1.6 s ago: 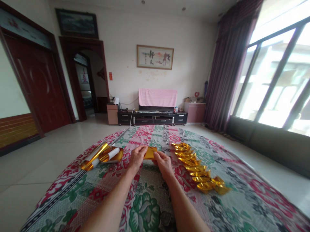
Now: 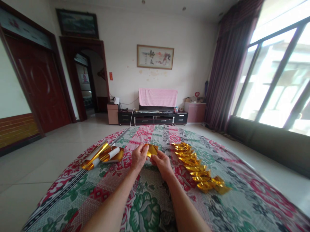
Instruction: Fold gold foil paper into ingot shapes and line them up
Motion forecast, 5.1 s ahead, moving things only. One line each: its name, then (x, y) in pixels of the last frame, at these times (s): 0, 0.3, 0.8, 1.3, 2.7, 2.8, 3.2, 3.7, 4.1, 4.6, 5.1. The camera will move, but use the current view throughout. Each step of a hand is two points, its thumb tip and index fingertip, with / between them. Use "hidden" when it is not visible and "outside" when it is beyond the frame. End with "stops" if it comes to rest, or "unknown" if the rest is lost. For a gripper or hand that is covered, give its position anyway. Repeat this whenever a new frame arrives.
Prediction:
gold foil paper piece: (152, 151) (155, 147) (154, 148) (158, 147) (154, 151) (154, 150) (154, 152) (155, 155) (154, 152) (154, 153) (154, 154)
left hand: (148, 146)/(149, 145) (154, 152)/(154, 153) (152, 151)/(151, 154) (146, 149)/(148, 146) (151, 153)/(153, 152) (151, 152)/(152, 151) (150, 153)/(152, 153) (151, 155)/(152, 154) (151, 151)/(151, 146) (150, 150)/(149, 143) (150, 151)/(149, 143)
right hand: (152, 154)/(152, 151) (157, 152)/(156, 149) (155, 152)/(156, 149) (159, 151)/(160, 151) (159, 151)/(158, 150) (159, 151)/(158, 150) (159, 151)/(158, 148) (158, 152)/(159, 149) stops

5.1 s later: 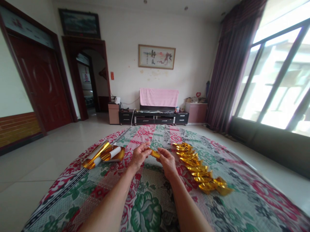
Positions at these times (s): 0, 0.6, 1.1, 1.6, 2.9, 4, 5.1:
left hand: (152, 150)/(150, 143) (151, 149)/(149, 142) (150, 148)/(148, 141) (150, 148)/(148, 142) (151, 147)/(152, 148) (151, 149)/(151, 147) (156, 153)/(155, 152)

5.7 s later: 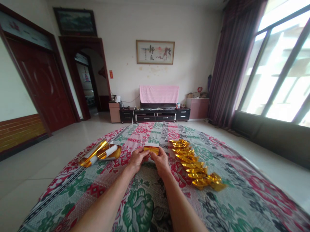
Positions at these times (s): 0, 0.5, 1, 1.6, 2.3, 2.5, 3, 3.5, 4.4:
gold foil paper piece: (152, 149) (149, 147) (147, 146) (151, 147) (156, 147) (158, 146) (153, 148) stops
left hand: (150, 151)/(149, 150) (147, 149)/(146, 148) (145, 147)/(143, 147) (150, 149)/(150, 148) (142, 147)/(141, 143) (143, 148)/(144, 144) (149, 154)/(152, 146) (149, 153)/(152, 150) (149, 151)/(151, 152)
right hand: (150, 151)/(152, 146) (152, 151)/(156, 145) (155, 149)/(159, 146) (152, 150)/(153, 146) (156, 150)/(157, 148) (158, 149)/(160, 148) (156, 153)/(155, 151) (157, 148)/(157, 146) (157, 149)/(156, 147)

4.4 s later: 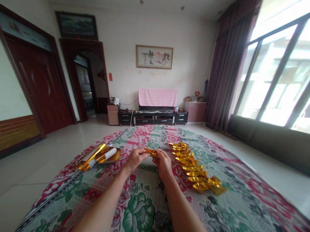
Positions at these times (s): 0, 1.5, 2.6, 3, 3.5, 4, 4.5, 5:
left hand: (149, 154)/(151, 155) (148, 150)/(146, 145) (147, 149)/(146, 142) (147, 149)/(145, 142) (147, 150)/(146, 143) (149, 151)/(148, 144) (149, 152)/(148, 146) (147, 155)/(151, 155)

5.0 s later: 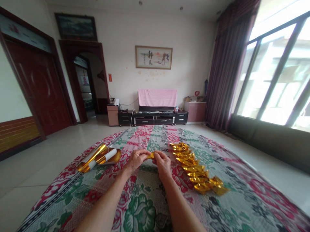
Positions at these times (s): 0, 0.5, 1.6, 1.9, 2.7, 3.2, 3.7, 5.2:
right hand: (155, 153)/(154, 152) (152, 155)/(151, 155) (150, 155)/(151, 150) (151, 155)/(153, 150) (149, 154)/(150, 151) (148, 156)/(149, 152) (147, 158)/(147, 154) (152, 154)/(153, 151)

